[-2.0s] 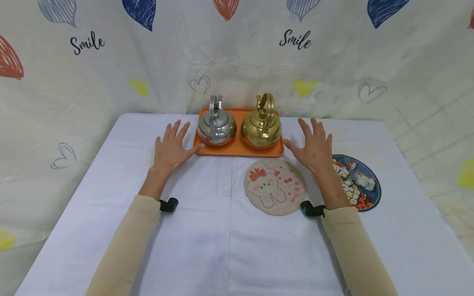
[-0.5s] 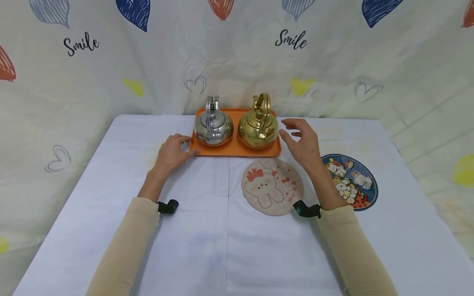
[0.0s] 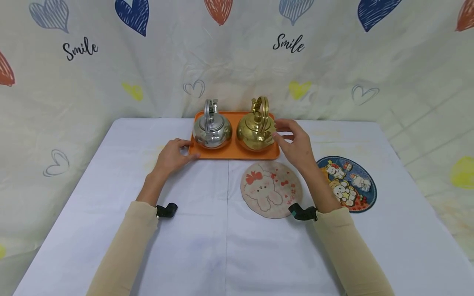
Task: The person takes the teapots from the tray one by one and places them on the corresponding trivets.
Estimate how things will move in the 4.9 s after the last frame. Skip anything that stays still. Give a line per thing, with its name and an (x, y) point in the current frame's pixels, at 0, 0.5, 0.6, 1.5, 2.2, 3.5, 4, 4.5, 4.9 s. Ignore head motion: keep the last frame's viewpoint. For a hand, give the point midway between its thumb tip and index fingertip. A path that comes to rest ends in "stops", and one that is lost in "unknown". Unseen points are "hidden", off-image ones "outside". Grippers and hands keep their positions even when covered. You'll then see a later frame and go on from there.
right hand: (280, 127) (275, 126) (274, 126) (270, 125) (269, 126) (269, 123) (268, 123) (270, 122) (273, 122)

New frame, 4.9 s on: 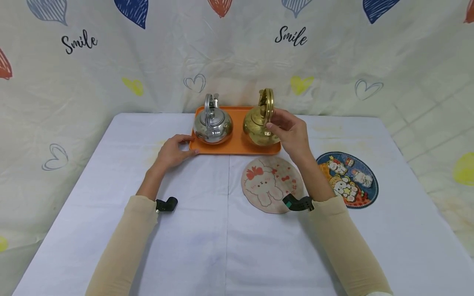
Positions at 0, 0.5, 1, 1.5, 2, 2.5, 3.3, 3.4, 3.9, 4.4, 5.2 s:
gold teapot: (262, 123) (265, 124) (269, 126) (272, 125) (275, 126) (279, 128) (284, 129) (285, 129) (289, 132) (295, 133) (301, 135)
right hand: (274, 117) (278, 117) (282, 119) (285, 118) (289, 118) (293, 120) (300, 122) (301, 123) (305, 125) (311, 127) (319, 130)

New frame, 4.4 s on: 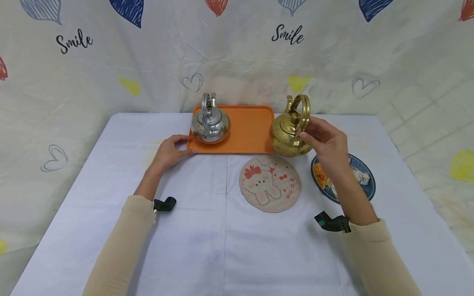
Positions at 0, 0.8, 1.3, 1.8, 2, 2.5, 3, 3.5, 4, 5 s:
gold teapot: (293, 132) (298, 133) (300, 135) (305, 136) (306, 137) (310, 140) (315, 141) (320, 142) (325, 144) (337, 148)
right hand: (309, 125) (316, 128) (320, 129) (325, 131) (326, 132) (331, 136) (337, 138) (342, 139) (347, 140) (361, 145)

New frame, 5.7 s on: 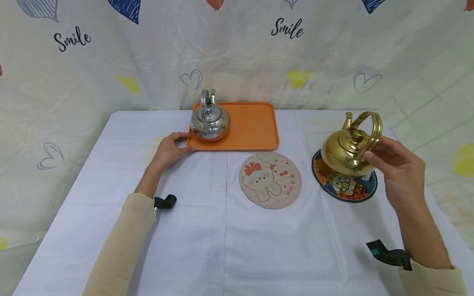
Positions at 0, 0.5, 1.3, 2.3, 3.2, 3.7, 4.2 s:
gold teapot: (350, 150) (351, 155) (352, 157) stops
right hand: (376, 146) (378, 150) (380, 153) (384, 158) (386, 162) (385, 163) (390, 159)

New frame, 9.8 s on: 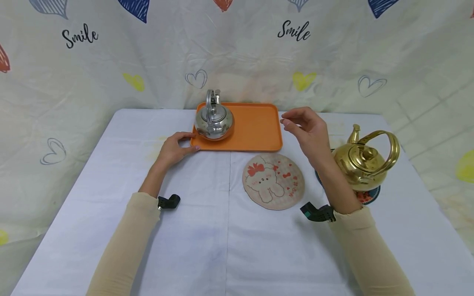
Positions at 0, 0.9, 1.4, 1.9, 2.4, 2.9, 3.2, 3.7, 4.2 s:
right hand: (291, 118) (279, 120) (271, 121) (263, 121) (256, 123) (247, 122) (243, 121) (237, 121) (233, 121)

